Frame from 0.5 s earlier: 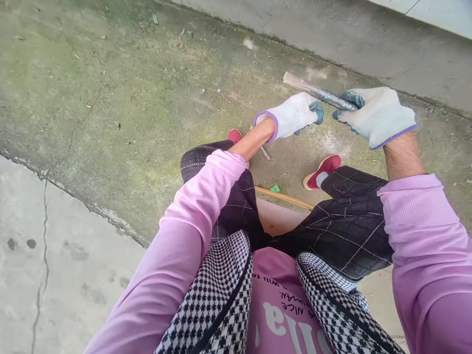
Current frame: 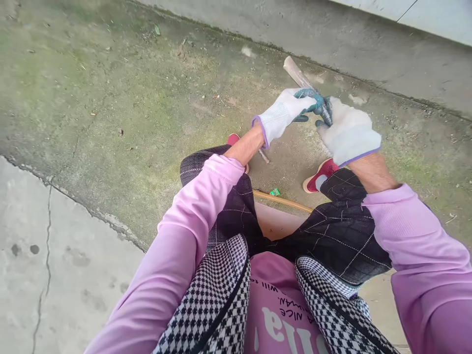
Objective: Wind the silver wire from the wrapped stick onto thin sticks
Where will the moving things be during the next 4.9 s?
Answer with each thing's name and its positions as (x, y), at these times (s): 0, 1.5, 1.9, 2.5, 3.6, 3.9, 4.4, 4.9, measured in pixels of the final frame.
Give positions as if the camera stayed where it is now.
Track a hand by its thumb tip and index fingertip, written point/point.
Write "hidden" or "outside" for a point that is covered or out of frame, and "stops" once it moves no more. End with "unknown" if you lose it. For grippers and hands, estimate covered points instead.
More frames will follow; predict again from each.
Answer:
thick stick wound with silver wire: (310, 90) (311, 149) (337, 125) (371, 76) (345, 94) (340, 98) (335, 98) (325, 123)
right hand: (319, 126)/(322, 114) (323, 163)/(328, 158) (346, 156)/(347, 144) (353, 132)/(357, 119) unknown

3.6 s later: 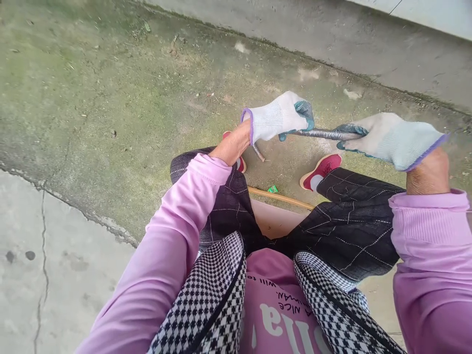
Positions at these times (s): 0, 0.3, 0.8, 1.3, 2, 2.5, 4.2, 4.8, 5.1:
thick stick wound with silver wire: (342, 88) (337, 92) (332, 92) (322, 118) (313, 144) (333, 90) hidden (326, 91) (314, 145)
left hand: (305, 125)/(308, 132) (319, 116)/(321, 123) (319, 113)/(318, 122) unknown

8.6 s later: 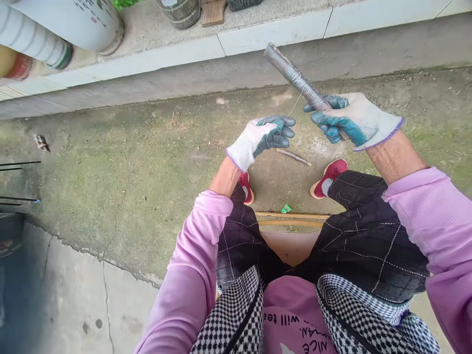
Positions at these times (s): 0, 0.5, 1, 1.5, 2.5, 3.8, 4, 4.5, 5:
thick stick wound with silver wire: (299, 82) (300, 80) (305, 75) (303, 77) (302, 78) (300, 80) (300, 80) (294, 89) (283, 149)
left hand: (284, 111)/(288, 118) (289, 117)/(288, 127) (291, 112)/(293, 121) (284, 106)/(288, 118) (285, 113)/(284, 116) (276, 105)/(272, 116) (279, 110)/(275, 119) (281, 122)/(274, 119) (283, 136)/(279, 133)
right hand: (306, 123)/(303, 113) (303, 119)/(304, 113) (306, 121)/(309, 110) (301, 121)/(311, 111) (298, 118)/(308, 109) (300, 121)/(307, 112) (304, 123)/(306, 112) (300, 127)/(303, 117) (305, 170)/(308, 159)

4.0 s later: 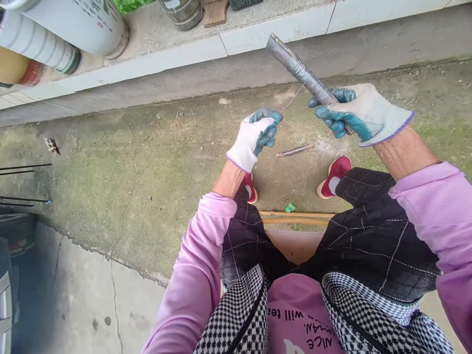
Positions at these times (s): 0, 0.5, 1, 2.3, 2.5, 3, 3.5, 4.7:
thick stick wound with silver wire: (304, 75) (297, 85) (287, 146) (300, 131) (293, 107) (290, 163) (300, 118) (295, 118)
left hand: (282, 107)/(278, 115) (284, 119)/(277, 116) (286, 133)/(283, 130) (283, 143)/(286, 139) (287, 133)/(289, 127) (277, 139)/(279, 138) (282, 141)/(284, 138) (282, 137)/(287, 128)
right hand: (308, 119)/(310, 107) (304, 123)/(307, 113) (310, 166)/(312, 155) (319, 142)/(322, 139) (309, 130)/(316, 127) (310, 171)/(315, 161) (318, 131)/(322, 131) (313, 129)/(317, 130)

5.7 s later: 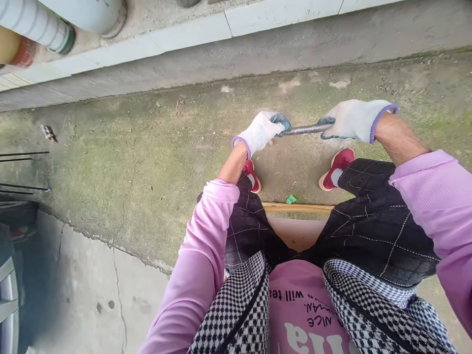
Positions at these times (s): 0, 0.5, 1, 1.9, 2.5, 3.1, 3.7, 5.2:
thick stick wound with silver wire: (302, 130) (303, 73) (301, 144) (293, 142) (303, 96) (294, 149) (297, 93) (294, 148)
right hand: (318, 140)/(324, 135) (312, 114)/(314, 105) (318, 152)/(324, 145) (312, 150)/(316, 142) (319, 116)/(320, 115) (316, 155)/(320, 151) (314, 117)/(313, 115) (312, 157)/(316, 151)

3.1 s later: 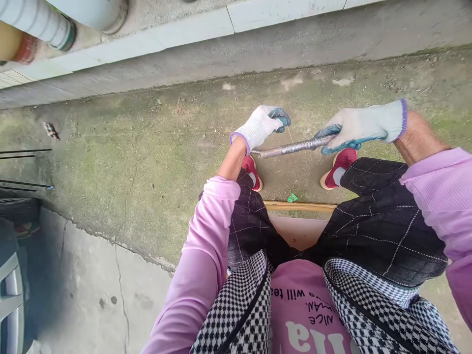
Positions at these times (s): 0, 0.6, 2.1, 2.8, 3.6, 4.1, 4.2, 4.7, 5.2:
thick stick wound with silver wire: (297, 148) (301, 90) (296, 146) (302, 88) (307, 113) (299, 88) (296, 120) (310, 118) (296, 94)
left hand: (281, 126)/(287, 125) (288, 128)/(292, 124) (283, 126)/(286, 125) (288, 125)/(292, 122) (292, 127)/(292, 124) (288, 119)/(290, 116) (285, 120)/(289, 119) (292, 128)/(294, 126) (289, 123)/(291, 121)
right hand: (320, 153)/(323, 149) (318, 115)/(317, 112) (316, 156)/(320, 150) (315, 115)/(316, 112) (326, 125)/(328, 124) (313, 122)/(314, 115) (312, 141)/(316, 133) (326, 130)/(330, 128) (311, 127)/(313, 120)

